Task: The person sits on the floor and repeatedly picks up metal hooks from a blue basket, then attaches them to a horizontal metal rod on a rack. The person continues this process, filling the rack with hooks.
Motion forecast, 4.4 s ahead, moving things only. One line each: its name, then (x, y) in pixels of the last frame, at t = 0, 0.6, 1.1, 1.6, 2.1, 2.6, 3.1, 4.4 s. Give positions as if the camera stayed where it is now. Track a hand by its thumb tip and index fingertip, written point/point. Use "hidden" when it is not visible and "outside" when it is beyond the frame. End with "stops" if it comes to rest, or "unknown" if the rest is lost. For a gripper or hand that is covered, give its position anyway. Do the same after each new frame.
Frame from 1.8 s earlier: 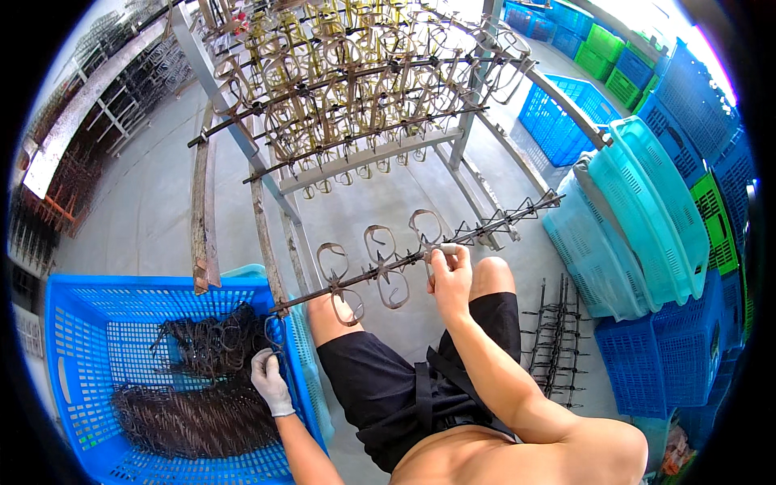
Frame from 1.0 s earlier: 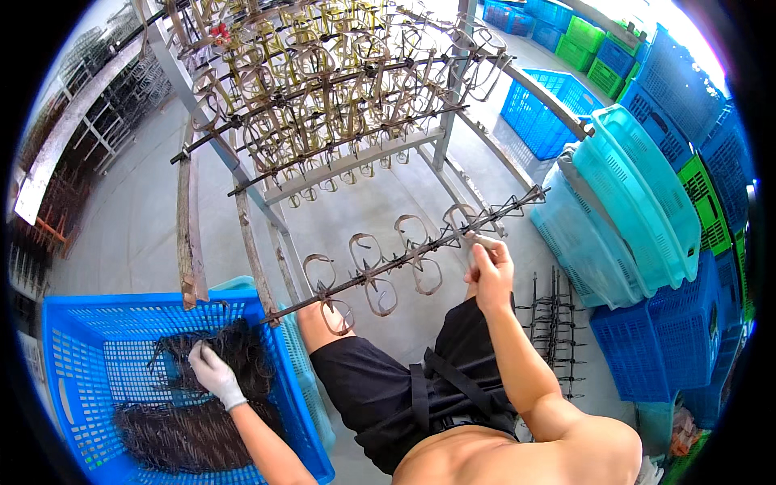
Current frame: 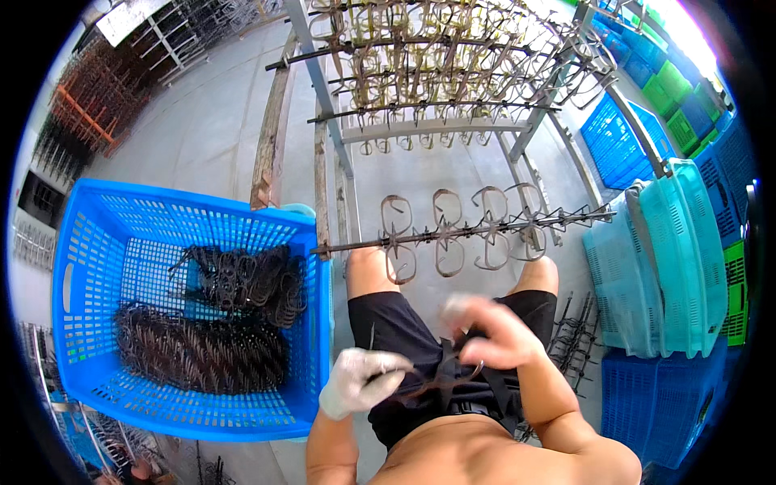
brown eyeglass frame: (398, 239) (398, 239) (398, 239) (398, 239) (398, 239) (398, 239) (398, 239) (362, 250)
brown eyeglass frame: (449, 233) (449, 233) (449, 233) (449, 233) (449, 233) (449, 233) (449, 233) (412, 254)
brown eyeglass frame: (491, 228) (491, 228) (491, 228) (491, 228) (491, 228) (491, 228) (491, 228) (458, 251)
brown eyeglass frame: (526, 222) (526, 222) (526, 222) (526, 222) (526, 222) (526, 222) (526, 222) (498, 246)
brown eyeglass frame: (430, 382) (557, 222) (551, 216) (557, 218) (557, 218) (557, 218) (557, 218) (533, 242)
brown eyeglass frame: hidden (290, 275) (302, 279) (428, 381) (599, 215) (583, 214) (592, 215) (569, 237)
brown eyeglass frame: hidden hidden hidden hidden hidden hidden (437, 384) (590, 231)
left hand: (388, 367)/(393, 362) (276, 297)/(277, 296) (292, 303)/(293, 303) (378, 367)/(382, 363) (279, 305)/(278, 302) (274, 316)/(268, 309) (381, 366)/(383, 361) (285, 281)/(294, 283)
right hand: (465, 329)/(464, 297) (571, 233)/(575, 233) (563, 216)/(563, 217) (462, 356)/(448, 329) (606, 227)/(603, 226) (588, 213)/(587, 215) (472, 355)/(459, 336) (601, 243)/(602, 239)

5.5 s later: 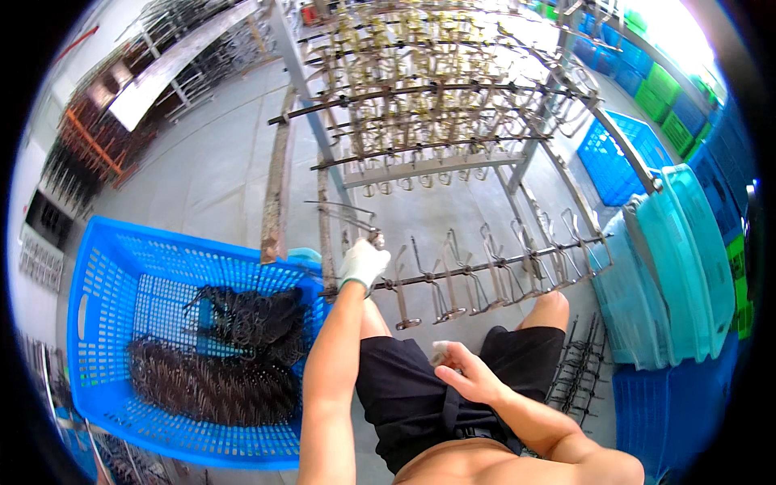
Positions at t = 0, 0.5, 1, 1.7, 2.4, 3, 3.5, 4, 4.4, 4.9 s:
brown eyeglass frame: (536, 269) (532, 271) (521, 263) hidden hidden hidden hidden hidden hidden hidden
brown eyeglass frame: (565, 261) (557, 264) (548, 255) hidden hidden hidden hidden hidden hidden hidden
small bunch of brown eyeglass frames: (367, 233) (372, 233) (326, 308) (319, 352) (314, 362) (334, 347) (333, 348) (373, 351) hidden hidden
brown eyeglass frame: hidden hidden hidden (395, 277) (373, 285) stops
brown eyeglass frame: hidden hidden hidden hidden hidden hidden hidden hidden (481, 269) (465, 268)
left hand: (386, 255)/(372, 251) (383, 255)/(374, 249) (370, 308)/(350, 294) (306, 346)/(317, 323) (323, 364)/(301, 335) (311, 340)/(327, 318) (311, 339)/(328, 319) (371, 345)/(378, 324) (298, 342)/(291, 336) (299, 331)/(299, 344)
right hand: (437, 371)/(437, 348) (451, 376)/(449, 357) (415, 359)/(416, 331) (409, 324)/(400, 298) (379, 326)/(390, 300) (438, 295)/(435, 282) (426, 286)/(421, 283) (407, 366)/(395, 355) (489, 284)/(484, 269) (471, 271)/(464, 271)

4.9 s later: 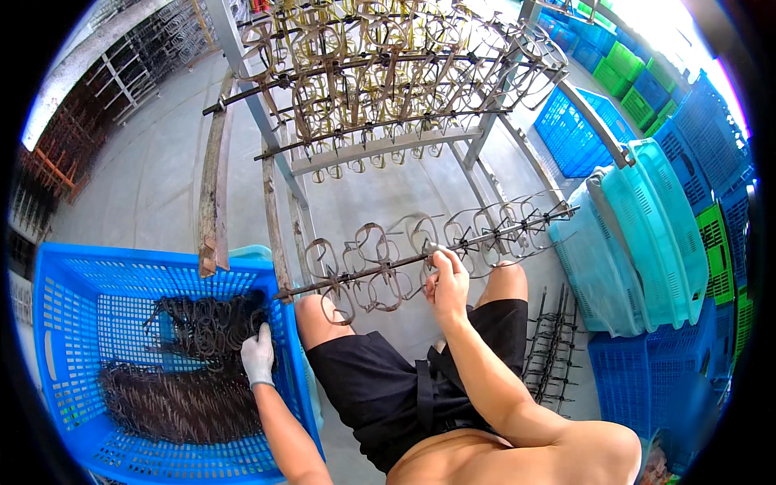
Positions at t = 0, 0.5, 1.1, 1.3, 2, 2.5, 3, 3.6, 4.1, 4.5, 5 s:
brown eyeglass frame: hidden (249, 361) (274, 360) (283, 352) (503, 295) (463, 244) (464, 239) (466, 242) (466, 242) (466, 242) hidden
bunch of brown eyeglass frames: hidden hidden hidden hidden hidden (245, 313) (259, 340) (312, 370) (358, 372) (432, 368) (424, 363)
brown eyeglass frame: hidden hidden hidden hidden hidden hidden hidden hidden (506, 228) (488, 230) (487, 228)
left hand: (261, 335)/(263, 349) (241, 356)/(247, 356) (276, 364)/(273, 343) (282, 357)/(278, 336) (261, 328)/(239, 311) (251, 332)/(229, 311) (261, 338)/(267, 331) (331, 389)/(308, 337) (363, 377)/(334, 336) (433, 406)/(427, 339) (440, 382)/(405, 327)
right hand: (434, 255)/(426, 255) (437, 269)/(434, 256) (437, 260)/(427, 267) (437, 261)/(428, 261) (535, 292)/(508, 266) (483, 244)/(473, 245) (479, 248)/(476, 244) (371, 370)/(348, 359) (524, 247)/(516, 240) (499, 238)/(490, 245) (494, 219)/(486, 235)

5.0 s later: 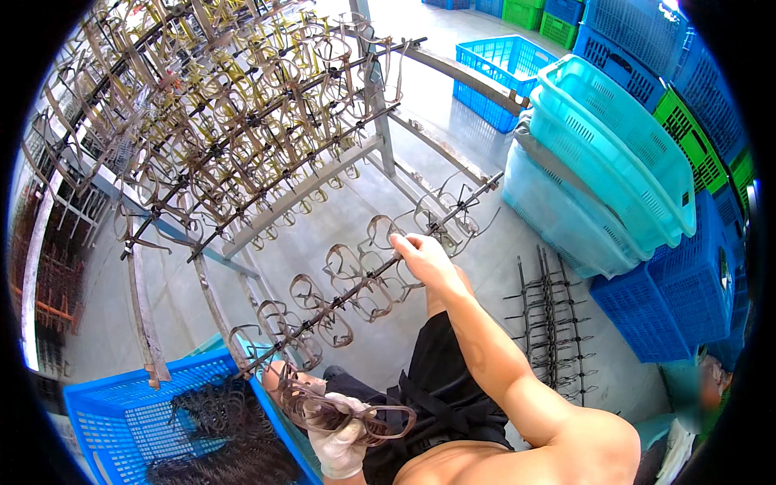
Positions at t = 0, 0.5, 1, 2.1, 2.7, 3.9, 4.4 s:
black metal rod with clips: (373, 274) (373, 274) (373, 274) (373, 274) (373, 274) (387, 266) (374, 275)
bunch of brown eyeglass frames: (339, 412) (355, 394) (383, 387) (381, 389) (383, 395) (212, 408) hidden
brown eyeglass frame: hidden (401, 393) (438, 225) (429, 226) (429, 225) hidden hidden
left hand: (357, 427)/(315, 384) (382, 402)/(346, 363) (409, 405)/(390, 363) (403, 408)/(390, 363) (408, 404)/(383, 366) (236, 389)/(223, 383) (257, 369)/(242, 363)
right hand: (394, 238)/(401, 253) (417, 377)/(391, 366) (453, 221)/(445, 217) (442, 222)/(439, 220) (442, 287)/(446, 270) (478, 196)/(471, 203) (498, 180)/(492, 178)

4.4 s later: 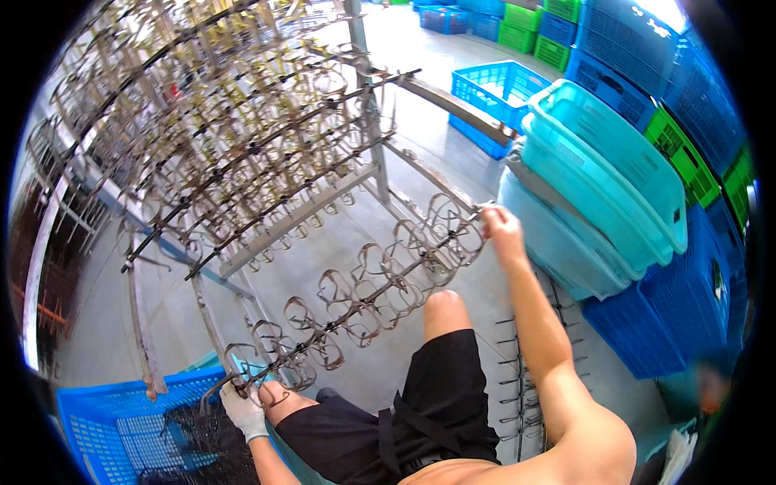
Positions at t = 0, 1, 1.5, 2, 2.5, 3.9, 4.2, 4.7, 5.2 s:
black metal rod with clips: (366, 301) (387, 301) (346, 292) (328, 273) (324, 264) stops
black metal rod with clips: (286, 199) (286, 199) (286, 199) hidden hidden (346, 317) (363, 297) (353, 311) (353, 311)
brown eyeglass frame: hidden hidden hidden hidden hidden (280, 371) (285, 368) (351, 463) (338, 425)
left hand: (249, 387)/(235, 380) (290, 320)/(280, 314) (252, 326)/(246, 327) (250, 359)/(252, 359) (277, 308)/(281, 312) (275, 356)/(273, 356) (296, 351)/(295, 350) (348, 478)/(374, 454) (305, 446)/(306, 434)
right hand: (489, 210)/(482, 207) (525, 267)/(523, 263) (441, 258)/(440, 256) (399, 216)/(397, 211) (371, 155)/(364, 160) (463, 214)/(459, 219) (479, 201)/(468, 208) (362, 437)/(352, 432) (341, 412)/(342, 424)

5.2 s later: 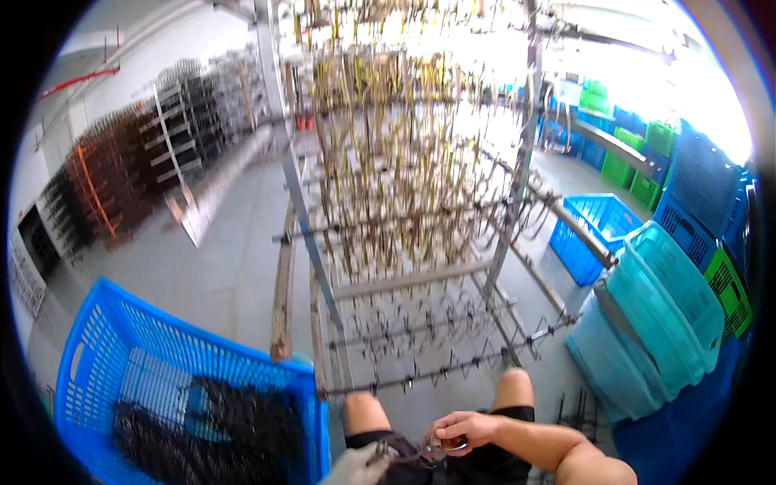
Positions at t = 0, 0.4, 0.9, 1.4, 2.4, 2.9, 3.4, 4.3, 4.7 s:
brown eyeglass frame: (436, 446) (435, 397) (382, 390) stops
brown eyeglass frame: (386, 456) outside outside (372, 479) (422, 376) stops
brown eyeglass frame: hidden hidden hidden hidden (303, 405) (325, 461) (479, 363) (460, 367) (461, 363)
left hand: (393, 459)/(395, 451) outside outside (343, 476)/(353, 474) (309, 428)/(292, 412) (334, 468)/(333, 457) (297, 434)/(287, 428) (310, 440)/(305, 439) (297, 441)/(303, 441)
right hand: (441, 437)/(430, 451) (452, 392)/(432, 383) (387, 392)/(385, 393) (397, 430)/(392, 411) (425, 379)/(424, 382) (412, 434)/(420, 401) (489, 380)/(491, 374) (464, 369)/(471, 370) (464, 371)/(475, 363)

